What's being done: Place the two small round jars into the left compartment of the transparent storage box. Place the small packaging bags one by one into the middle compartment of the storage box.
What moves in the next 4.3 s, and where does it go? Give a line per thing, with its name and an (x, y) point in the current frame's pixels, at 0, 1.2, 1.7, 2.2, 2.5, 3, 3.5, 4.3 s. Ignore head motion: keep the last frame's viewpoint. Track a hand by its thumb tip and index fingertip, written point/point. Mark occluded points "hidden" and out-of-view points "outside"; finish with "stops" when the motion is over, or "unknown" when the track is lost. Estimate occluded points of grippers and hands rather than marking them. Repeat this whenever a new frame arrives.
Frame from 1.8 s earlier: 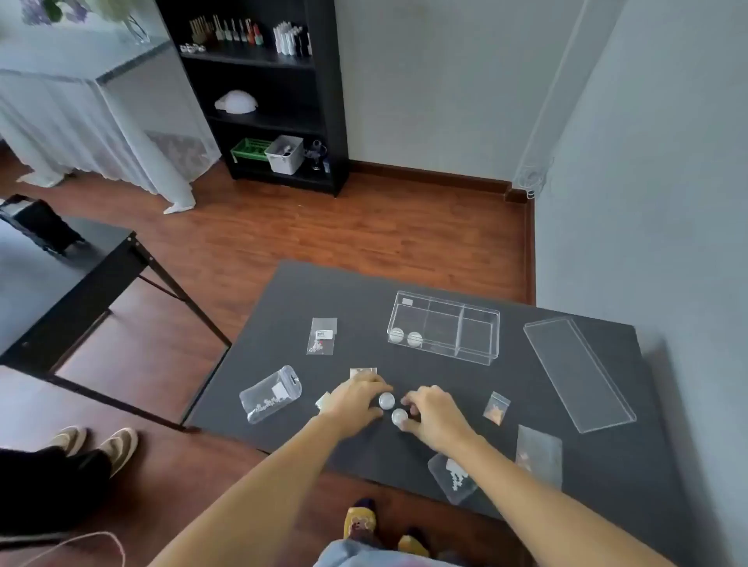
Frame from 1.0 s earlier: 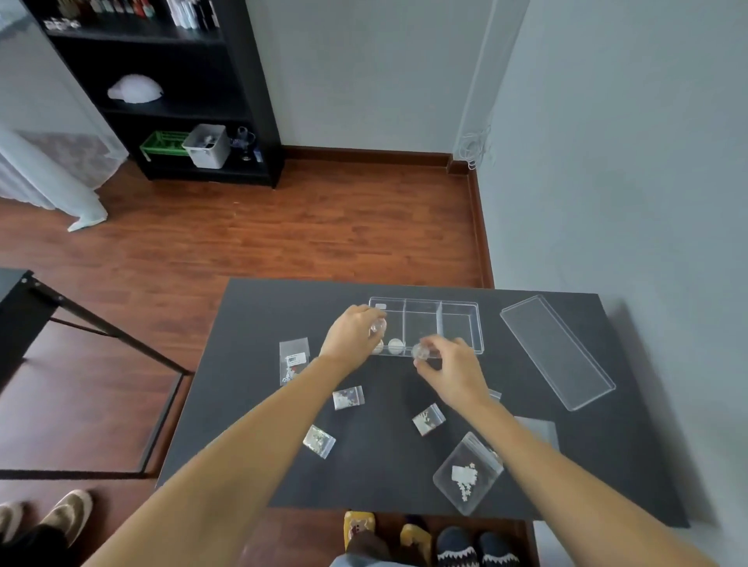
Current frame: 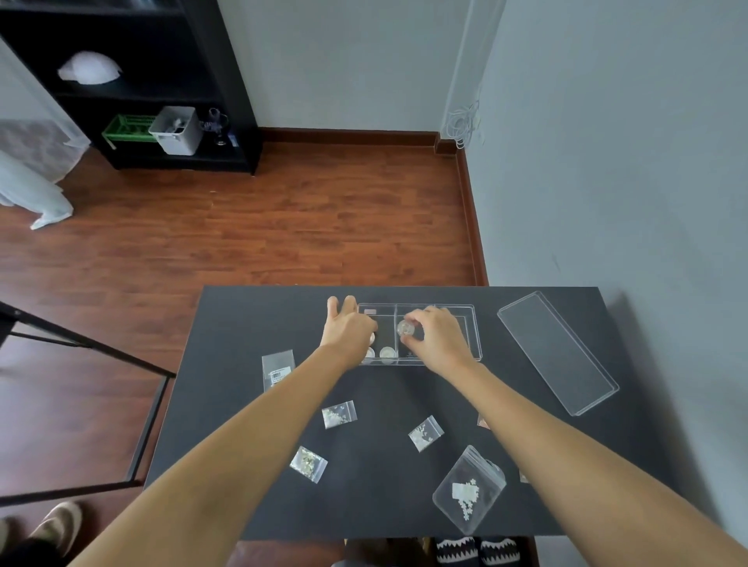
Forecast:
small round jar: (406, 329) (382, 338) stops
small bag of metallic beads: (339, 414) (339, 414) (339, 414) (342, 414) (362, 423) (405, 347) (411, 351) (409, 353)
small bag of silver beads: (425, 434) (425, 434) (425, 434) (425, 434) (423, 435) (446, 416) (466, 407) (445, 365)
left hand: (362, 336)/(368, 336) (373, 352)/(361, 306) (352, 368)/(338, 334) (338, 420)/(338, 397) (358, 407)/(362, 408) (399, 333)/(409, 336) (405, 334)/(414, 340) (350, 382)/(359, 372)
right hand: (404, 334)/(406, 321) (400, 331)/(393, 336) (426, 372)/(421, 373) (424, 435)/(438, 416) (433, 435)/(429, 426) (456, 407)/(454, 418) (473, 401)/(472, 408) (449, 356)/(449, 359)

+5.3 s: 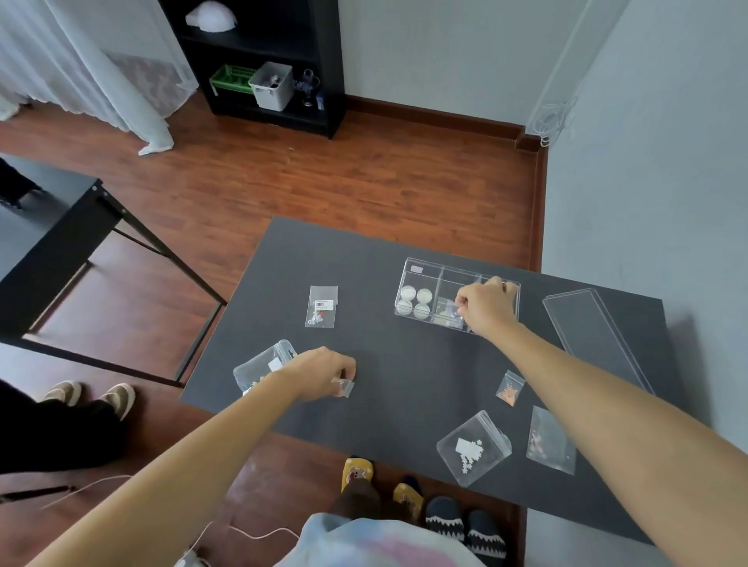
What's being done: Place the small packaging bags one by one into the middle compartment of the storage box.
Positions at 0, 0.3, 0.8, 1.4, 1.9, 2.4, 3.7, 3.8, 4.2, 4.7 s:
small bag of gold beads: (344, 387) (380, 357) (449, 303) (455, 311) (453, 312) (449, 312) hidden hidden hidden hidden
small bag of orange beads: (510, 388) (510, 388) (510, 388) (512, 389) (509, 389) (508, 358) (458, 313) stops
left hand: (339, 387)/(345, 380) (380, 349)/(379, 353) (445, 296)/(448, 297) (446, 298)/(453, 303) (445, 301)/(448, 298) (442, 303)/(426, 265) (443, 310)/(416, 268) (444, 309)/(416, 269) (358, 290)/(351, 261) (315, 321)/(314, 278)
right hand: (462, 305)/(459, 308) (467, 305)/(464, 296) (513, 321)/(505, 316) (509, 386)/(519, 368) (510, 388)/(516, 385) (518, 354)/(516, 356) (474, 306)/(466, 295) (470, 305)/(466, 288) (518, 331)/(512, 316) (551, 460)/(550, 403)

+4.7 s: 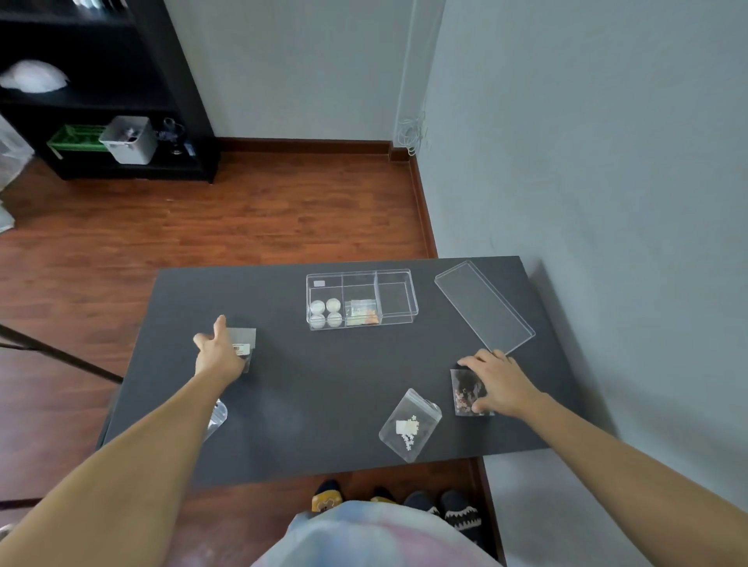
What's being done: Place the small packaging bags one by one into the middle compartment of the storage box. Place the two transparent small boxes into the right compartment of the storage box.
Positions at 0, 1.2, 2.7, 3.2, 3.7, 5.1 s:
clear bag with white label: (242, 348) (399, 289) (391, 299) (391, 299) hidden hidden
clear bag of pink beads: (471, 392) (461, 326) (395, 303) stops
clear pouch of white beads: (215, 419) (215, 419) (215, 419) (215, 419) (215, 419) (239, 395)
clear pouch of white beads: (410, 426) (410, 426) (410, 426) (410, 426) (410, 426) (411, 384)
left hand: (232, 361)/(220, 318) (382, 282)/(389, 277) (372, 310)/(328, 274) (373, 309)/(330, 274) (303, 337)/(284, 311) (239, 392)/(241, 383)
right hand: (473, 410)/(461, 364) (468, 337)/(470, 335) (399, 302)/(400, 291) (400, 295)/(394, 292) (405, 326)/(403, 315) (416, 381)/(428, 382)

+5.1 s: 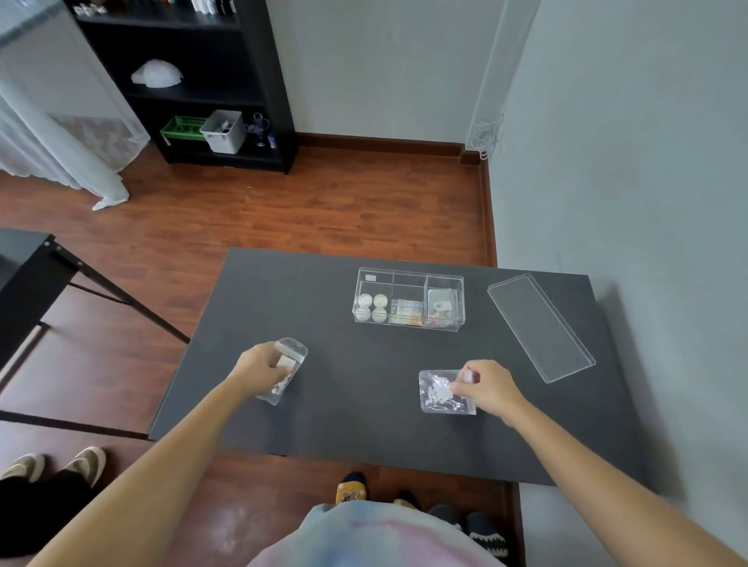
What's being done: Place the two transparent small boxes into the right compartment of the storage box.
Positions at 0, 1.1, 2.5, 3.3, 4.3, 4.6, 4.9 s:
clear pouch of white beads: (282, 371) (447, 292) (446, 294) hidden hidden hidden hidden
clear pouch of white beads: (446, 392) (483, 344) (473, 291) (443, 296) (439, 302) (441, 300) (444, 298)
left hand: (283, 369)/(286, 361) (433, 292)/(434, 279) (455, 306)/(457, 277) (435, 291)/(430, 268) (399, 295)/(387, 268) (400, 295)/(388, 267) (419, 276)/(410, 252)
right hand: (453, 389)/(466, 392) (492, 341)/(490, 340) (489, 287)/(481, 285) (455, 299)/(451, 277) (435, 310)/(433, 285) (442, 308)/(440, 295) (480, 305)/(475, 297)

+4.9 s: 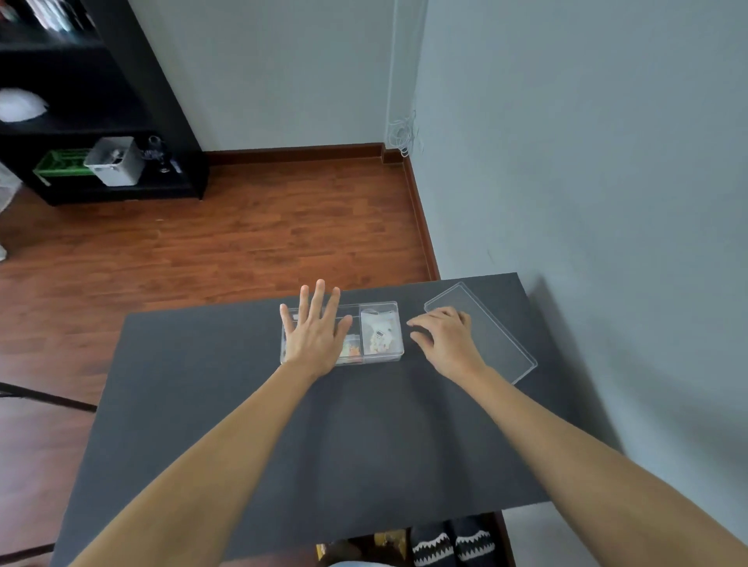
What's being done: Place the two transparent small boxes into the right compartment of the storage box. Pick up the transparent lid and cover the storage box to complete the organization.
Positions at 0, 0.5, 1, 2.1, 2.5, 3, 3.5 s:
transparent rectangular lid: (483, 333) (480, 339) (476, 337) (376, 293) (340, 323) (340, 330) (341, 333)
left hand: (346, 315)/(334, 288) (446, 312)/(438, 293) (438, 316)/(433, 296) (316, 273)/(311, 279) (273, 316)/(280, 325) (275, 324)/(274, 338) (279, 326)/(294, 329)
right hand: (416, 332)/(410, 324) (491, 372)/(502, 355) (483, 391)/(518, 352) (446, 289)/(439, 291) (404, 319)/(401, 330) (402, 325)/(401, 339) (398, 325)/(396, 339)

